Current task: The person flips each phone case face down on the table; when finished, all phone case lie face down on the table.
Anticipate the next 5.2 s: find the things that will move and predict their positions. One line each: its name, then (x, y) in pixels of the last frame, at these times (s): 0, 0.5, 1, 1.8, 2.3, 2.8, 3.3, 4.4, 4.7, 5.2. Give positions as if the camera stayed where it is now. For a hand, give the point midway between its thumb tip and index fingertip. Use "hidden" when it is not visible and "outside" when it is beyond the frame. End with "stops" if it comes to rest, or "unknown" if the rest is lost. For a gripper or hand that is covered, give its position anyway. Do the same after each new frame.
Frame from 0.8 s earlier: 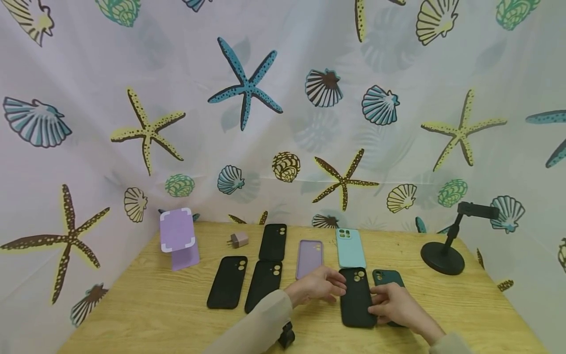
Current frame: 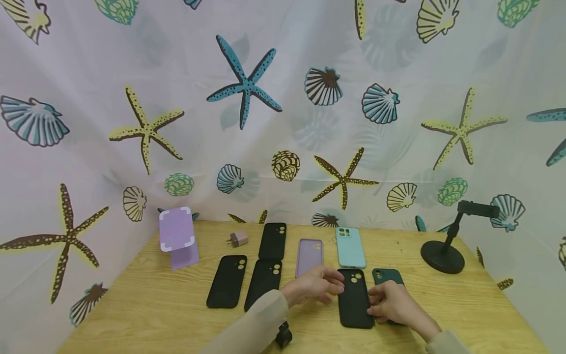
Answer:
left hand: (323, 273) (322, 259) (320, 250) (318, 246) (321, 248) (319, 245) (318, 237) (326, 239) (328, 242) (326, 248)
right hand: (344, 289) (342, 271) (340, 255) (341, 250) (339, 250) (337, 250) (328, 247) (328, 233) (333, 231) (340, 237)

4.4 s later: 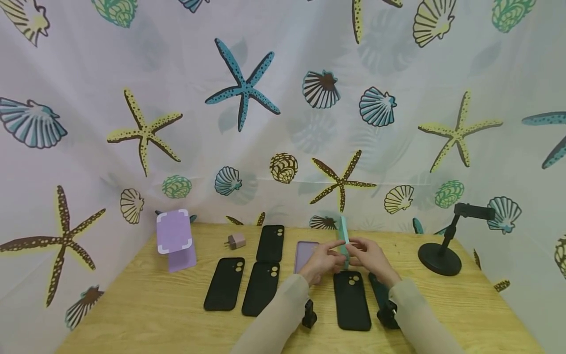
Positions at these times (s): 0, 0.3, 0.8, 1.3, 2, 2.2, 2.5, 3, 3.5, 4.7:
left hand: (324, 241) (326, 244) (324, 250) (323, 251) (319, 252) (318, 250) (322, 250) (340, 264) (354, 284) (355, 276)
right hand: (326, 235) (331, 234) (338, 239) (337, 246) (337, 249) (336, 247) (340, 246) (358, 268) (372, 282) (372, 283)

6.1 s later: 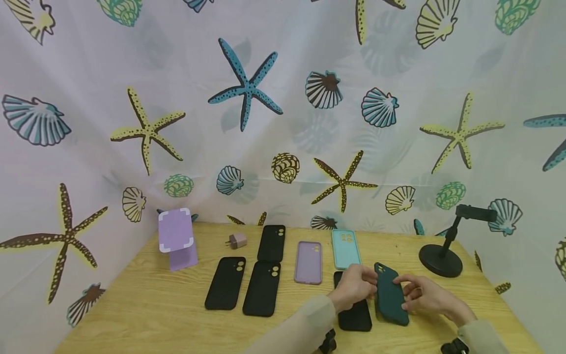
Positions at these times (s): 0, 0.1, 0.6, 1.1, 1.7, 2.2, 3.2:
left hand: (354, 273) (354, 273) (360, 271) (361, 266) (367, 268) (367, 286) (364, 300)
right hand: (370, 282) (370, 281) (366, 272) (364, 268) (367, 264) (375, 268) (376, 277)

